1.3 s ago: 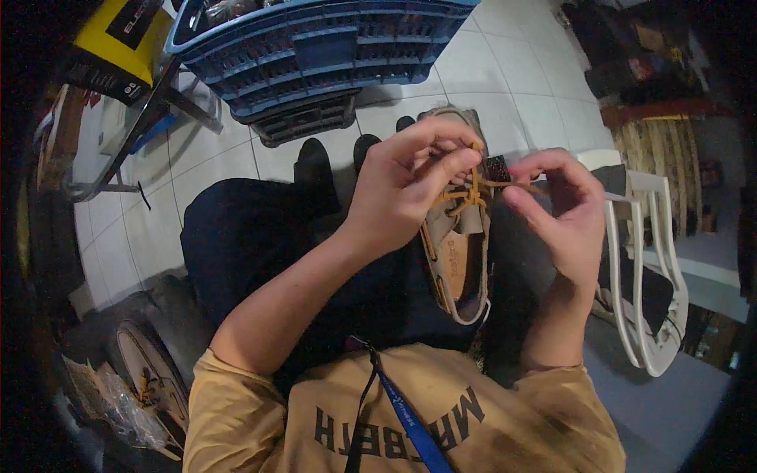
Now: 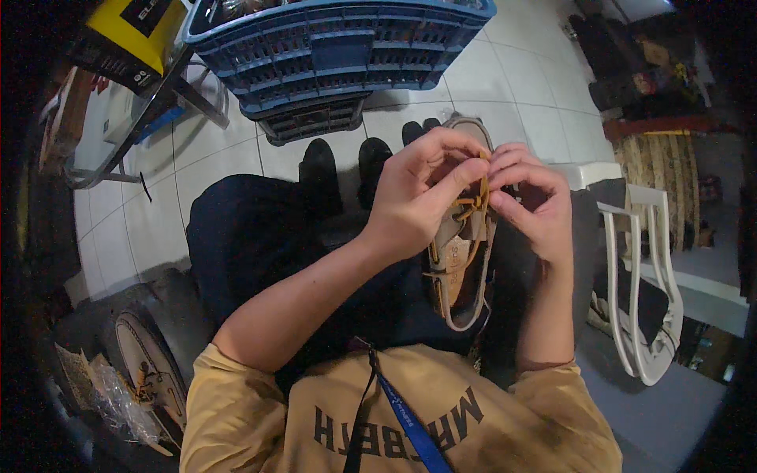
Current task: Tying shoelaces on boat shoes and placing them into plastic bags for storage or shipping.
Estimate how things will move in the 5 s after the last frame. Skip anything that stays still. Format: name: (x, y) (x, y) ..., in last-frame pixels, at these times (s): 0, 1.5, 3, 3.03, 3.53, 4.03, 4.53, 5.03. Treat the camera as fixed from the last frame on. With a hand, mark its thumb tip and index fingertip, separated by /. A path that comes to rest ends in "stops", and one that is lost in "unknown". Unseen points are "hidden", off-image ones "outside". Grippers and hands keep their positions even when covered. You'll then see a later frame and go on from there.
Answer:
left hand: (479, 167)/(479, 153) (480, 193)/(470, 156) (480, 184)/(480, 143) (478, 182)/(478, 142) (482, 184)/(474, 133) (477, 183)/(456, 158) (478, 175)/(465, 148) (480, 190)/(473, 148)
right hand: (485, 199)/(489, 187) (492, 193)/(503, 188) (489, 187)/(491, 174) (488, 188)/(491, 174) (488, 187)/(492, 177) (486, 185)/(494, 168) (487, 186)/(494, 173) (489, 190)/(494, 176)

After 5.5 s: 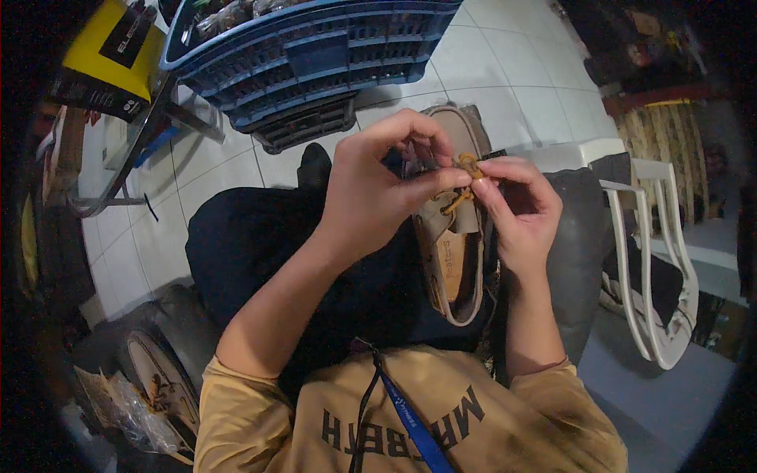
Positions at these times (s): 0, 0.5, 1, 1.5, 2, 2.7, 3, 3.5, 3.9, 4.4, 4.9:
left hand: (459, 183)/(447, 148) (465, 175)/(432, 144) (454, 167)/(431, 140) (463, 170)/(454, 131) (467, 177)/(458, 124) (461, 173)/(452, 133) (463, 173)/(456, 135) (460, 167)/(450, 123) (463, 168)/(461, 124) (465, 186)/(462, 160) (460, 175)/(458, 157)
right hand: (475, 181)/(482, 166) (470, 179)/(480, 166) (468, 177)/(476, 161) (470, 176)/(477, 159) (472, 181)/(479, 167) (471, 176)/(474, 152) (470, 176)/(473, 154) (468, 180)/(473, 160) (472, 181)/(482, 160) (475, 182)/(477, 166) (476, 161)/(477, 151)

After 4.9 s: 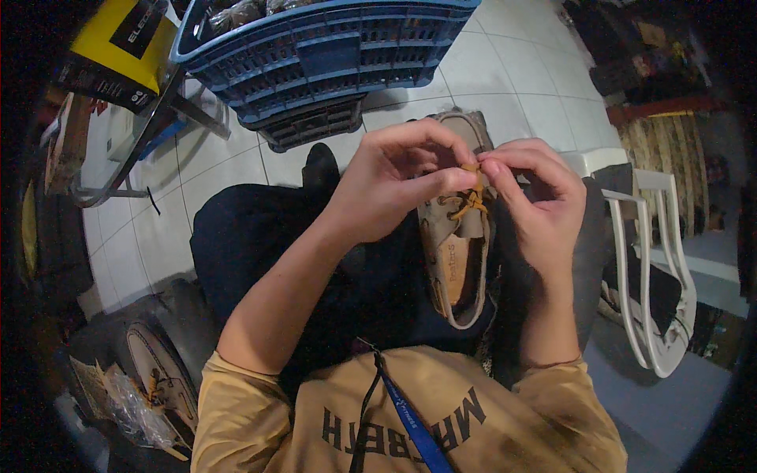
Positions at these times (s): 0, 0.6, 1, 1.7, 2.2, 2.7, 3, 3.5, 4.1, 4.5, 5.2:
left hand: (471, 181)/(469, 162) (474, 190)/(469, 168) (464, 184)/(459, 170) (466, 179)/(466, 161) (459, 186)/(460, 172) (466, 187)/(466, 173) (465, 196)/(465, 179) (466, 199)/(471, 177) (464, 189)/(465, 172) (467, 192)/(464, 168) (469, 198)/(467, 168)
right hand: (486, 167)/(487, 158) (489, 182)/(485, 170) (479, 178)/(478, 169) (486, 171)/(485, 162) (481, 179)/(486, 174) (490, 178)/(492, 174) (487, 184)/(494, 183) (485, 189)/(494, 187) (483, 186)/(486, 180) (477, 193)/(482, 171) (479, 201)/(512, 158)

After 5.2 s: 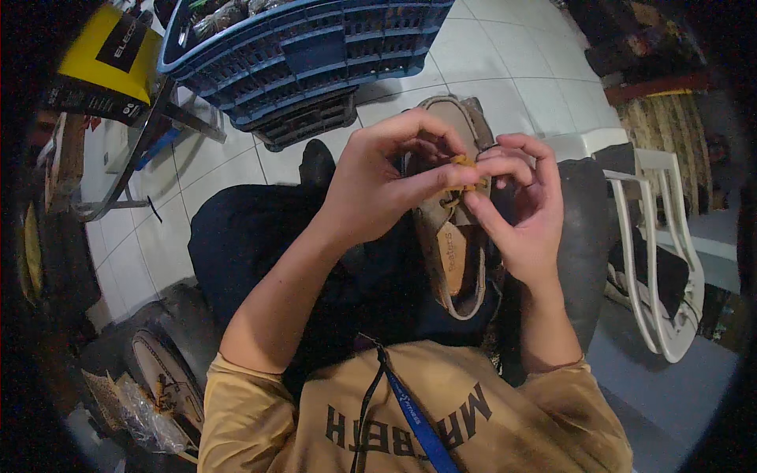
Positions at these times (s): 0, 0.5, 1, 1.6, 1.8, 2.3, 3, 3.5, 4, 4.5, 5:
left hand: (462, 184)/(457, 153) (460, 192)/(463, 170) (462, 191)/(463, 168) (469, 180)/(475, 159) (471, 179)/(493, 148) (487, 192)/(497, 138) (484, 174)/(483, 162) (475, 172)/(471, 159) (468, 167)/(472, 142) (463, 164)/(467, 148) (464, 155)/(468, 144)
right hand: (472, 186)/(504, 140) (464, 194)/(488, 159) (465, 192)/(490, 176) (476, 196)/(505, 154) (469, 195)/(495, 141) (508, 160)/(536, 101) (549, 187)/(548, 160) (488, 165)/(490, 146) (477, 174)/(479, 158) (470, 179)/(473, 163) (476, 174)/(473, 160)

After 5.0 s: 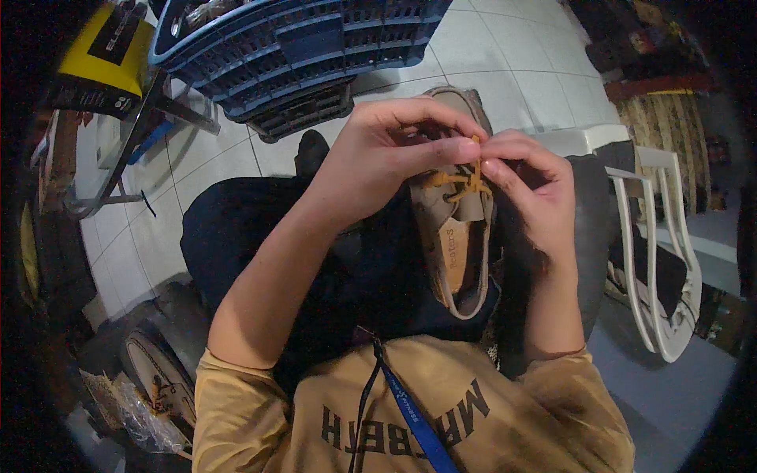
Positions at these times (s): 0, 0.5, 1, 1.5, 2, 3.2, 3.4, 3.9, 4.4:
left hand: (470, 150)/(473, 138) (467, 147)/(473, 138) (464, 143)/(470, 134) (464, 160)/(469, 141) (465, 156)/(470, 140) (469, 153)/(474, 138) (470, 154)/(472, 139) (462, 181)/(469, 145) (457, 179)/(473, 130)
right hand: (480, 169)/(477, 154) (472, 175)/(472, 155) (474, 171)/(475, 155) (473, 166)/(480, 155) (483, 172)/(485, 156) (492, 154)/(497, 117) (478, 169)/(481, 122) (475, 175)/(492, 129) (478, 174)/(501, 130)

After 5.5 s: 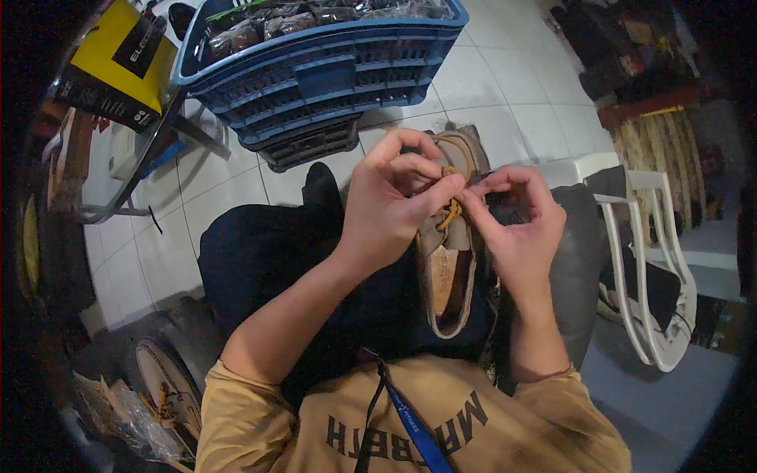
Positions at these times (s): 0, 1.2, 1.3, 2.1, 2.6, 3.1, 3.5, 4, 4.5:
left hand: (459, 184)/(437, 154) (461, 191)/(461, 154) (460, 189)/(467, 155) (460, 198)/(460, 161) (464, 196)/(451, 157) (452, 189)/(450, 156) (459, 192)/(460, 154) (466, 210)/(478, 155) (457, 199)/(453, 176)
right hand: (471, 192)/(485, 176) (475, 193)/(480, 184) (474, 195)/(479, 184) (477, 200)/(481, 185) (470, 202)/(474, 188) (472, 204)/(477, 188) (472, 202)/(477, 183) (474, 201)/(483, 185) (474, 201)/(483, 187)

